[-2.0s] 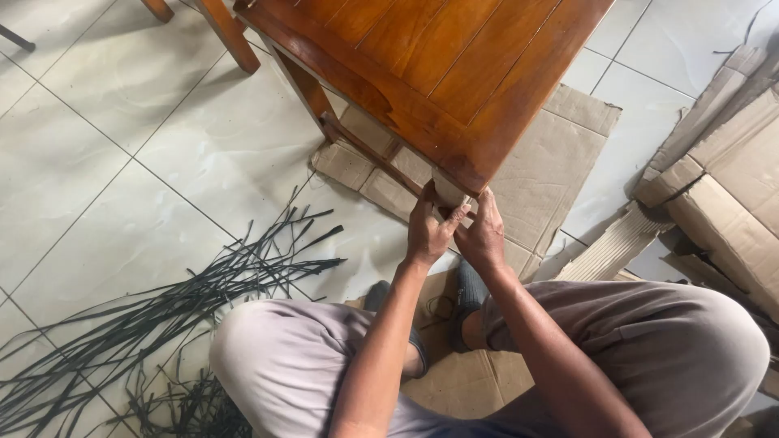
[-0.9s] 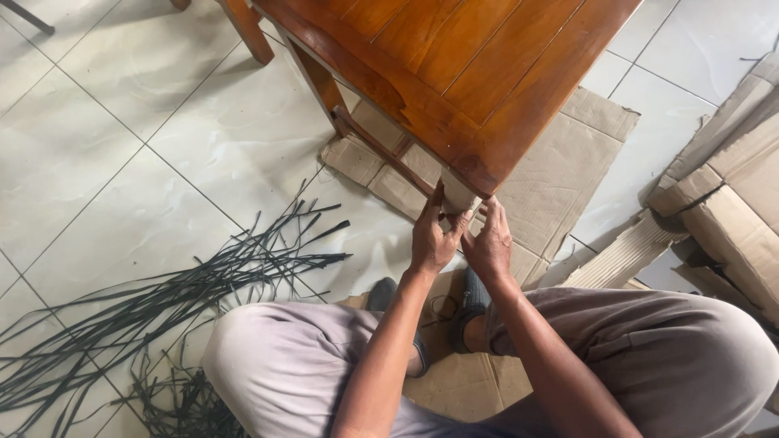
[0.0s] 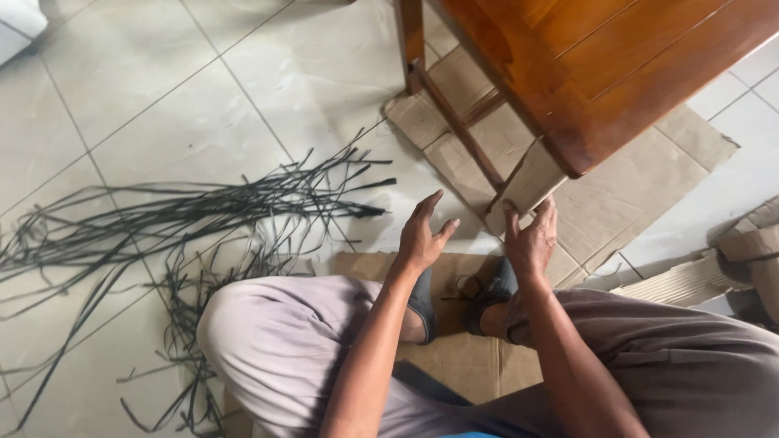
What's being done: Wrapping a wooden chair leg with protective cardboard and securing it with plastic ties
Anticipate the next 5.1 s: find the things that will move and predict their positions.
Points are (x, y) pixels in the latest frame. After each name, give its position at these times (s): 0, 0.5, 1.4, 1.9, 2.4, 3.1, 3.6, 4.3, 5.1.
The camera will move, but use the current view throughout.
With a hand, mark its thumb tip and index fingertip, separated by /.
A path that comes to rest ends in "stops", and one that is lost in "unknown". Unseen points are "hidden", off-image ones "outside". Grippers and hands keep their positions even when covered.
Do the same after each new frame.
folded cardboard sleeve: (526, 189) (526, 187) (526, 187) (526, 187) (526, 187) (530, 160) (531, 158) (517, 177) (518, 185)
short black plastic tie: hidden hidden (335, 223) (420, 192) (558, 189) (581, 205) hidden hidden hidden
left hand: (458, 223)/(440, 191) (381, 237)/(372, 225) (339, 220)/(337, 213) (425, 195)/(417, 188) (516, 237)/(516, 222) (582, 167)/(534, 129) (549, 176)/(541, 144) (520, 128)/(534, 142) (516, 131)/(523, 122)
right hand: (505, 205)/(539, 192) (499, 219)/(556, 204) (490, 222)/(554, 203) (501, 229)/(497, 230) (575, 219)/(567, 215) (590, 206)/(597, 197) (533, 174)/(566, 140) (521, 163)/(547, 154) (521, 165)/(553, 151)

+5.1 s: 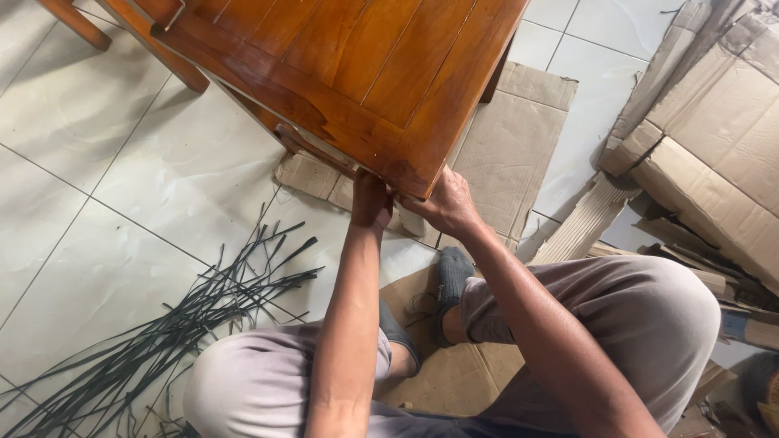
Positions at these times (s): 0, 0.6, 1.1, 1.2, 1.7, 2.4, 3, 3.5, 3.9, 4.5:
short black plastic tie: hidden (378, 219) (370, 218) (369, 218) (381, 227) (408, 222) (409, 226) (410, 230) (422, 221) (416, 205)
left hand: (391, 167)/(393, 156) (395, 201)/(392, 202) (386, 203)/(383, 203) (386, 205)/(383, 206) (403, 222)/(406, 226) (431, 211)/(425, 207) (427, 216)/(422, 209) (427, 223)/(423, 217) (429, 226)/(426, 219) (410, 207)/(413, 205)
right hand: (399, 204)/(421, 179) (402, 204)/(422, 180) (394, 200)/(420, 179) (397, 200)/(421, 179) (407, 206)/(435, 176) (423, 233)/(423, 233) (425, 241)/(423, 240) (418, 211)/(422, 213) (422, 211)/(429, 210) (426, 207)/(424, 206)

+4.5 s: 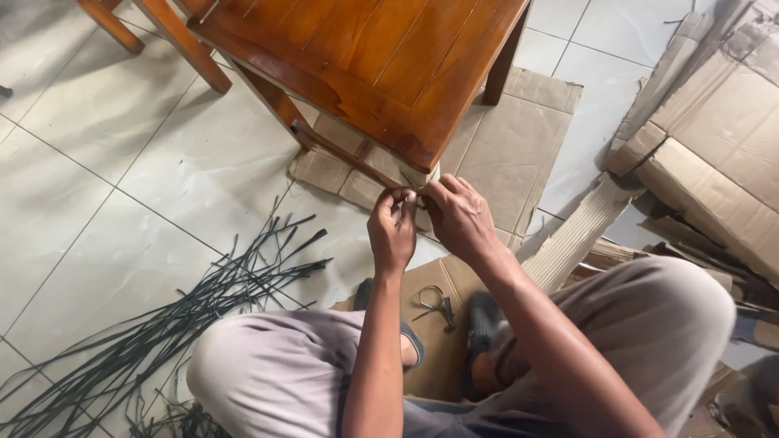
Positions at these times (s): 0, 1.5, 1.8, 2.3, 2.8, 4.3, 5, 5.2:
short black plastic tie: (417, 195) (423, 192) (431, 195) (434, 185) stops
left hand: (411, 196)/(414, 195) (428, 203)/(425, 189) (425, 200)/(423, 196) (416, 194)/(418, 197) (410, 191)/(414, 196) (426, 181)/(434, 176) stops
right hand: (427, 197)/(425, 196) (430, 201)/(429, 197) (442, 197)/(440, 188) (451, 183)/(453, 180) (448, 184)/(455, 184) (436, 186)/(432, 182) (437, 184)/(433, 180) (438, 184)/(442, 178)

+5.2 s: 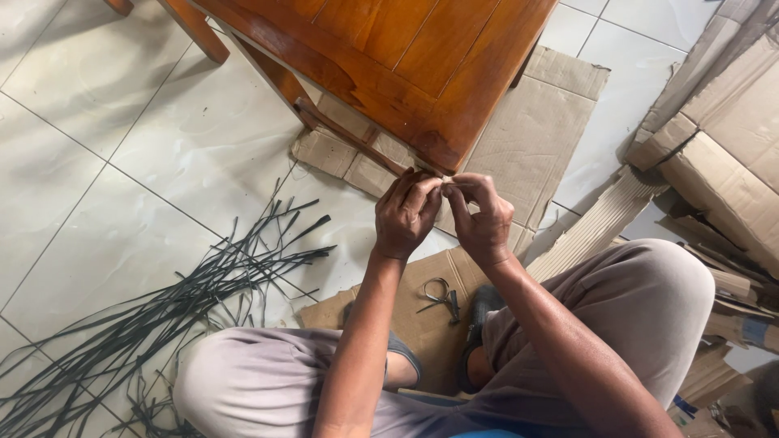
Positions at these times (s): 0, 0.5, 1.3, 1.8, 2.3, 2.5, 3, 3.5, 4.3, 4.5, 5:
left hand: (439, 182)/(442, 178) (437, 183)/(440, 180) (436, 188)/(440, 183) (437, 184)/(441, 182) (429, 178)/(429, 180) (427, 176)/(427, 179) (433, 173)/(431, 178) (434, 173)/(432, 177) (456, 194)/(404, 165) (454, 195)/(414, 171) (436, 210)/(409, 180)
right hand: (449, 185)/(454, 178) (449, 183)/(447, 183) (444, 188)/(441, 184) (446, 187)/(442, 184) (458, 183)/(456, 180) (460, 183)/(459, 180) (456, 193)/(458, 193) (445, 203)/(448, 204) (459, 216)/(459, 213) (460, 222)/(459, 220) (451, 228)/(449, 226)

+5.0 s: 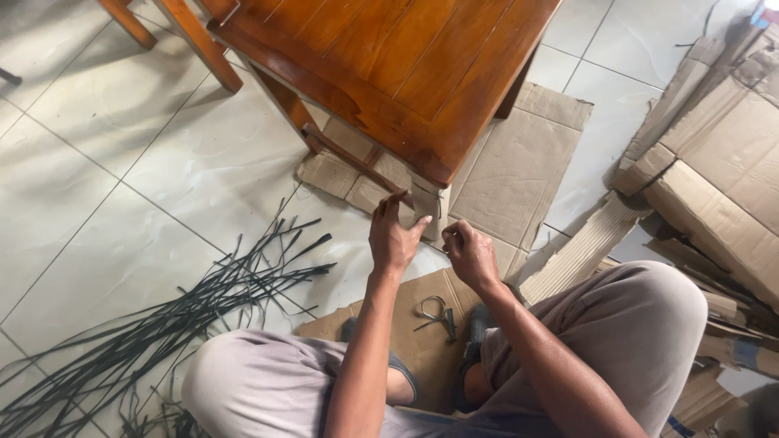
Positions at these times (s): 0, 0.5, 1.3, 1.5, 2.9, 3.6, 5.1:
left hand: (433, 220)/(408, 193) (396, 242)/(381, 228) (293, 275)/(281, 280) (269, 285)/(251, 292) (266, 292)/(263, 285) (249, 355)/(236, 353) (221, 373)/(202, 372)
right hand: (447, 238)/(445, 237) (411, 259)/(409, 256) (348, 329)/(347, 324) (345, 334)/(347, 329) (348, 326)/(346, 322) (349, 333)/(348, 331) (347, 336)/(349, 333)

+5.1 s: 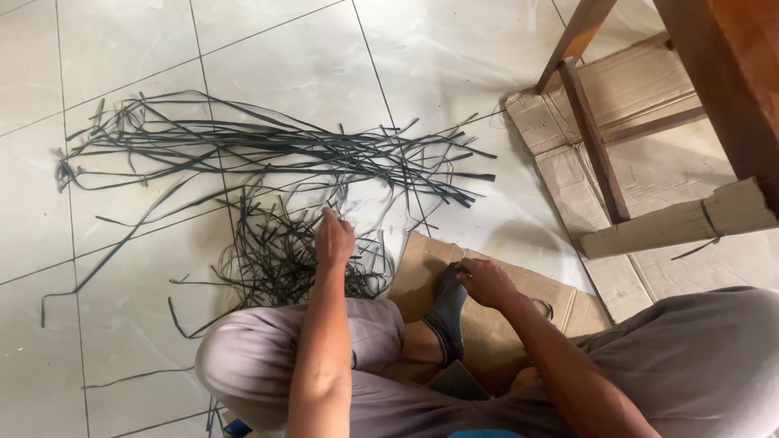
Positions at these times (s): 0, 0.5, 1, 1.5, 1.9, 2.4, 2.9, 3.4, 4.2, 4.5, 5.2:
folded cardboard sleeve: (676, 224) (676, 224) (676, 224) (676, 224) (676, 224) (676, 224) (676, 224) (676, 224) (676, 224) (676, 224) (656, 204)
short black plastic tie: hidden hidden hidden hidden hidden hidden hidden (526, 208) (569, 187) (622, 220) (704, 300)
tangled bunch of short black ties: (290, 253) (290, 245) (296, 247) (304, 228) (377, 222) (448, 215) (476, 216) (536, 201) stops
left hand: (342, 221)/(328, 208) (351, 227)/(334, 202) (343, 213)/(333, 206) (376, 176)/(371, 176) (481, 224)/(477, 216) (492, 229)/(494, 215) (497, 234)/(506, 222) (536, 223)/(526, 222) (575, 182)/(569, 180) (615, 205)/(614, 201) (637, 229)/(634, 184)
right hand: (461, 276)/(461, 274) (461, 282)/(462, 281) (471, 282)/(471, 280) (468, 274)/(469, 274) (486, 277)/(485, 274) (529, 290)/(524, 288) (531, 290)/(527, 285) (541, 289)/(534, 284) (573, 274)/(568, 268) (634, 235)/(631, 223) (758, 291)/(750, 287)

